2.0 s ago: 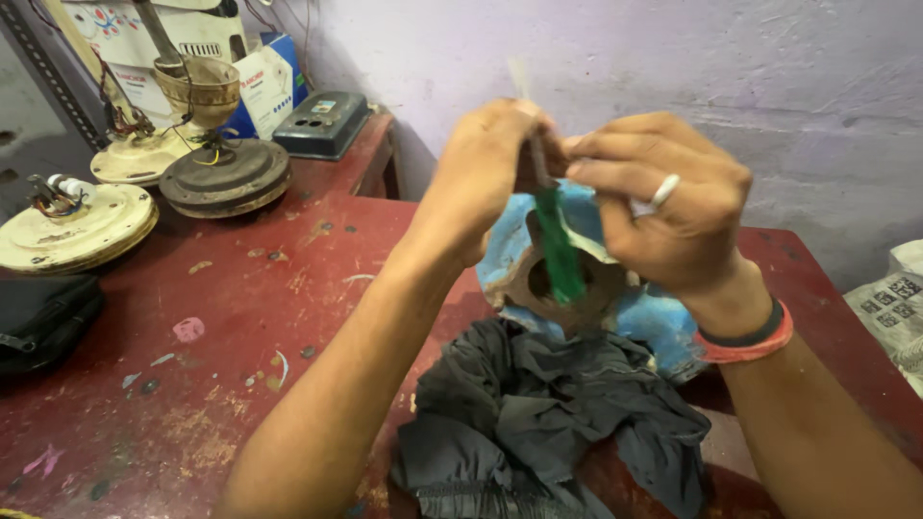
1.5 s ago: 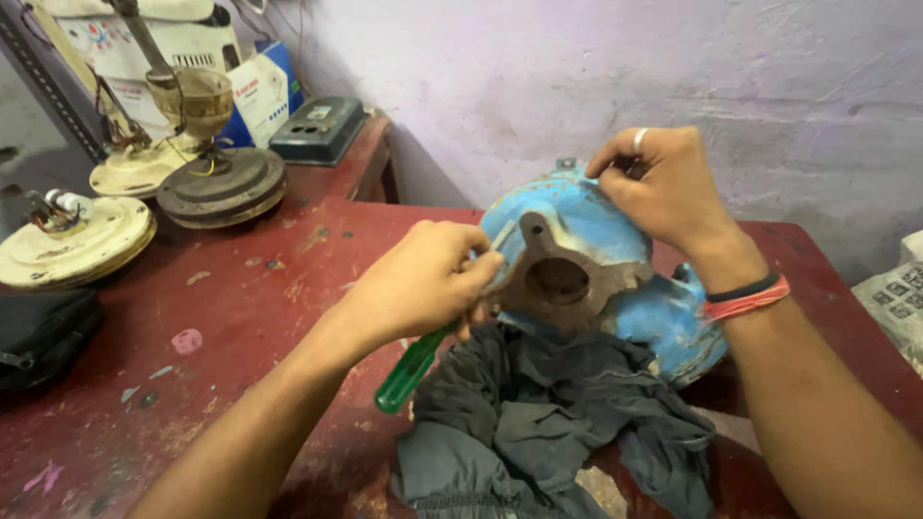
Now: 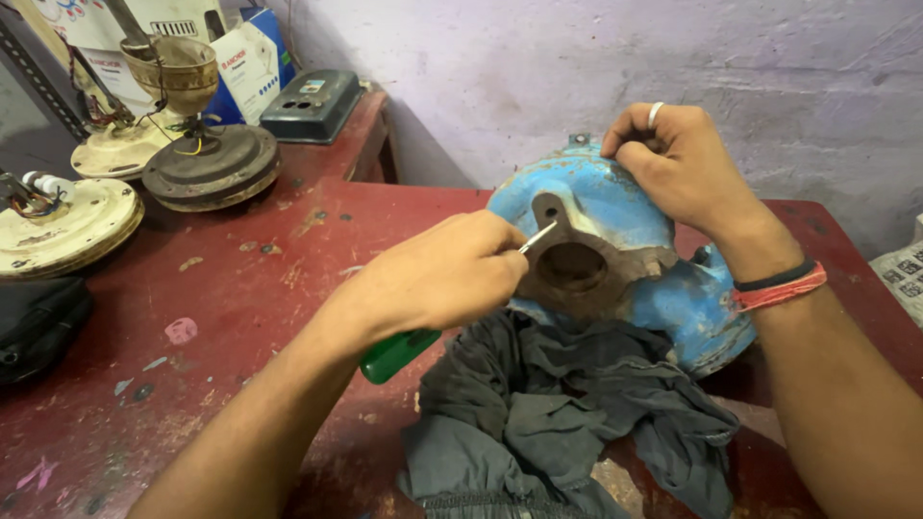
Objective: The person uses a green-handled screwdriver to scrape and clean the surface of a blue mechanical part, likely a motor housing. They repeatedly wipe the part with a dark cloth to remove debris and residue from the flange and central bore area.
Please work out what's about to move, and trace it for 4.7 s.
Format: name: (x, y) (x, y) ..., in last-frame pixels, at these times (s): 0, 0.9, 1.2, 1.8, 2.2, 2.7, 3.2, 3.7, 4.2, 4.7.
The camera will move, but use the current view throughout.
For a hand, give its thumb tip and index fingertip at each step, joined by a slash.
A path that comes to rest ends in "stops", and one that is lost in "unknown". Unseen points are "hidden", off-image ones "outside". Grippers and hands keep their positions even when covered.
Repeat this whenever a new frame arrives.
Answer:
green-handled screwdriver: (450, 306) (501, 261) (494, 303) (494, 272) (557, 255) (503, 425) (456, 267) (432, 258) (416, 288) (340, 254)
dark grey cloth: (562, 415) (562, 415) (562, 415) (562, 415) (562, 415) (562, 415) (562, 415) (549, 415) (561, 370) (585, 388)
left hand: (515, 264)/(509, 278) (502, 273)/(508, 255) (518, 254)/(525, 203) (536, 221)/(546, 232) (518, 181)/(511, 163) (484, 267)/(445, 319) (514, 194)/(508, 233) (503, 217)/(506, 222) (465, 272)/(482, 252) (392, 233)/(393, 229)
right hand: (626, 151)/(608, 157) (623, 153)/(606, 158) (625, 153)/(608, 158) (550, 294)/(524, 267) (541, 273)/(546, 225) (490, 429)/(484, 407) (547, 259)/(543, 241) (563, 380)/(561, 344) (575, 211)/(555, 191) (624, 274)/(607, 249)

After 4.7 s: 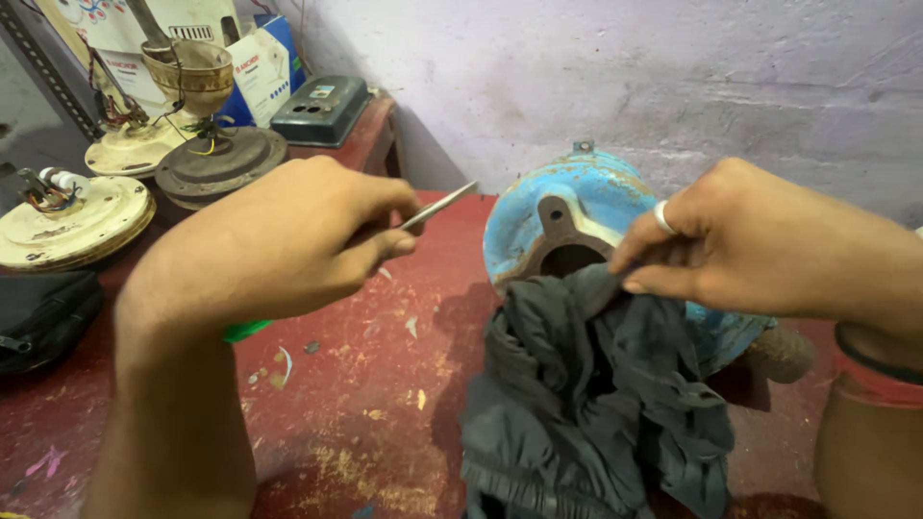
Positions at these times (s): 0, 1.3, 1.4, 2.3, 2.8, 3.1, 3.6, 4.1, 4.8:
green-handled screwdriver: (353, 259) (501, 303) (511, 290) (551, 271) (565, 330) (679, 415) (598, 360) (576, 343) (697, 301)
dark grey cloth: (594, 396) (598, 379) (603, 379) (606, 391) (593, 396) (543, 368) (524, 376) (519, 375) (585, 390)
left hand: (406, 239)/(405, 236) (534, 255)/(527, 266) (534, 266)/(528, 273) (576, 216)/(581, 225) (525, 205)/(522, 211) (507, 217)/(496, 250) (572, 237)/(533, 271) (551, 232)/(533, 257) (552, 232)/(532, 258)
right hand: (631, 284)/(614, 260) (590, 141)/(612, 148) (601, 129)/(624, 137) (604, 212)/(610, 185) (491, 379)/(545, 379) (613, 467)/(642, 436) (504, 466)/(597, 469) (515, 427)/(566, 427) (621, 305)/(658, 347)

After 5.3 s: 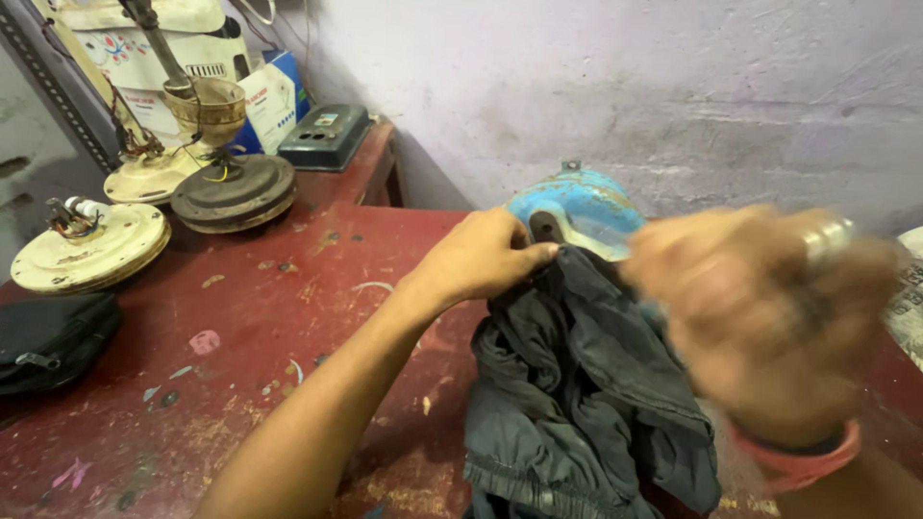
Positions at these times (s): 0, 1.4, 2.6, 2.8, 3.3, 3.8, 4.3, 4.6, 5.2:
green-handled screwdriver: (743, 296) (548, 340) (599, 298) (598, 293) (541, 371) (551, 336) (554, 335) (547, 336) (559, 317)
dark grey cloth: (584, 392) (495, 346) (522, 378) (529, 386) (486, 365) (487, 371) (519, 418) (532, 429) (550, 438)
left hand: (553, 252)/(520, 268) (548, 225)/(531, 218) (535, 245)/(545, 210) (525, 252)/(540, 227) (520, 241)/(504, 233) (551, 216)/(534, 207) (546, 286)/(561, 244) (548, 279)/(557, 250) (596, 315)/(573, 293)
right hand: (734, 269)/(711, 311) (490, 415)/(537, 413) (561, 320)/(593, 337) (567, 309)/(605, 335) (472, 471)/(540, 465) (490, 402)/(533, 407) (496, 351)/(529, 364) (477, 345)/(521, 348) (489, 301)/(523, 296)

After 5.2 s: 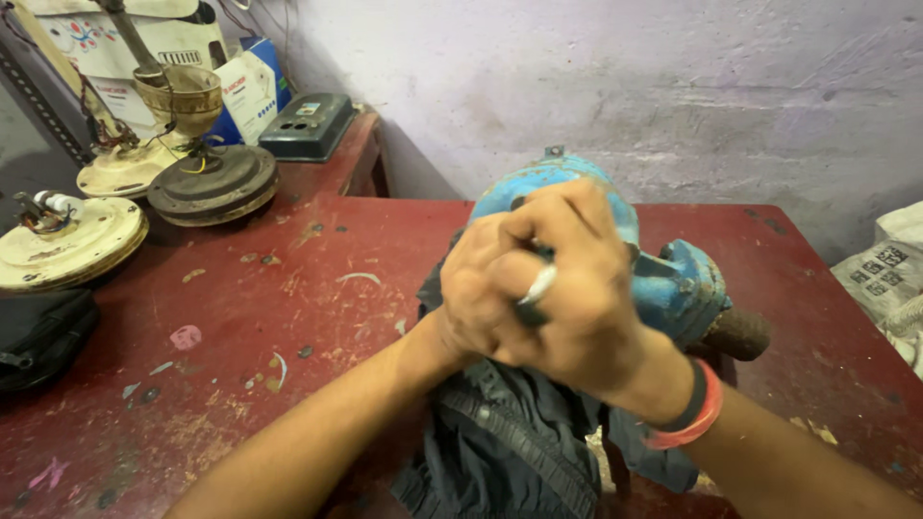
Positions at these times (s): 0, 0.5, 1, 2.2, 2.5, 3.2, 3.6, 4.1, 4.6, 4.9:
green-handled screwdriver: (531, 296) (493, 275) (520, 285) (473, 258) (491, 213) (504, 227) (501, 296) (454, 239) (452, 250) (500, 214)
dark grey cloth: (519, 418) (548, 364) (556, 362) (538, 362) (539, 348) (531, 350) (543, 370) (528, 360) stops
left hand: (571, 293)/(548, 271) (547, 262)/(501, 266) (577, 310)/(564, 302) (530, 228)/(494, 241) (536, 203)/(509, 215) (534, 232)/(485, 238) (528, 334)/(475, 320) (527, 268)/(467, 274) (536, 283)/(498, 235) (576, 204)/(519, 187)
right hand: (455, 280)/(490, 274) outside/(461, 508) (418, 509)/(431, 494) (398, 512)/(402, 496) (402, 502)/(409, 485) (415, 500)/(402, 495) (414, 504)/(413, 492) (410, 504)/(410, 490) (443, 352)/(481, 339) (520, 246)/(543, 216)

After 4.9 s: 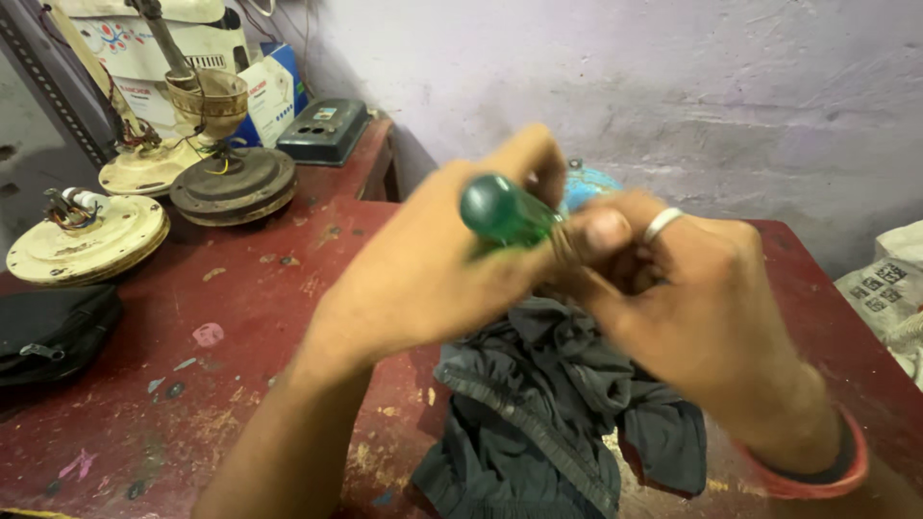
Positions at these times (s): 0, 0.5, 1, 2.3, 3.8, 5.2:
green-handled screwdriver: (537, 231) (707, 168) (676, 313) (528, 341) (531, 334) (721, 188)
dark grey cloth: (548, 411) (550, 407) (533, 377) (498, 391) (516, 424) (550, 406)
blue metal pump housing: (594, 195) (594, 195) (594, 195) (594, 195) (594, 195) (625, 265)
left hand: (620, 228)/(556, 206) (561, 384)/(607, 298) (539, 176)/(521, 183) (546, 244)/(528, 240) (555, 236)/(539, 266) (574, 227)/(558, 182)
right hand: (551, 261)/(575, 233) (675, 168)/(661, 179) (602, 281)/(598, 282) (515, 301)/(528, 289) (530, 288)/(538, 267) (668, 201)/(652, 186)

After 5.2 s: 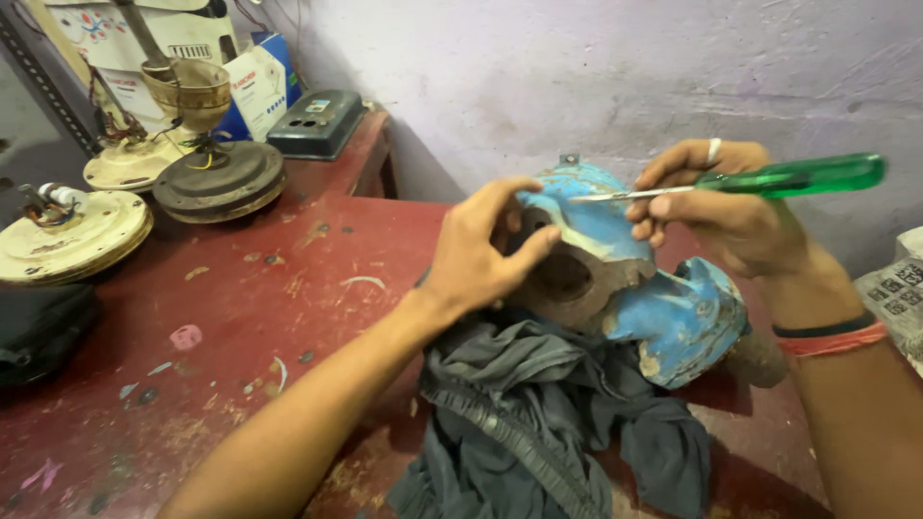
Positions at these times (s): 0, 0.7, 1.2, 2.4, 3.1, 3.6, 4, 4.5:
green-handled screwdriver: (721, 185) (697, 193) (704, 189) (679, 246) (686, 253) (677, 264) (680, 260) (680, 255)
blue metal pump housing: (609, 274) (601, 269) (602, 271) (595, 275) (594, 287) stops
left hand: (560, 228)/(542, 180) (539, 245)/(530, 196) (521, 243)/(522, 196) (505, 246)/(518, 200) outside/(539, 517) unknown
right hand: (663, 199)/(646, 183) (635, 207)/(627, 209) (631, 205)/(627, 205) (612, 219)/(636, 235) (618, 223)/(636, 238) (612, 229)/(630, 238) (613, 231)/(630, 244) (610, 233)/(631, 246)

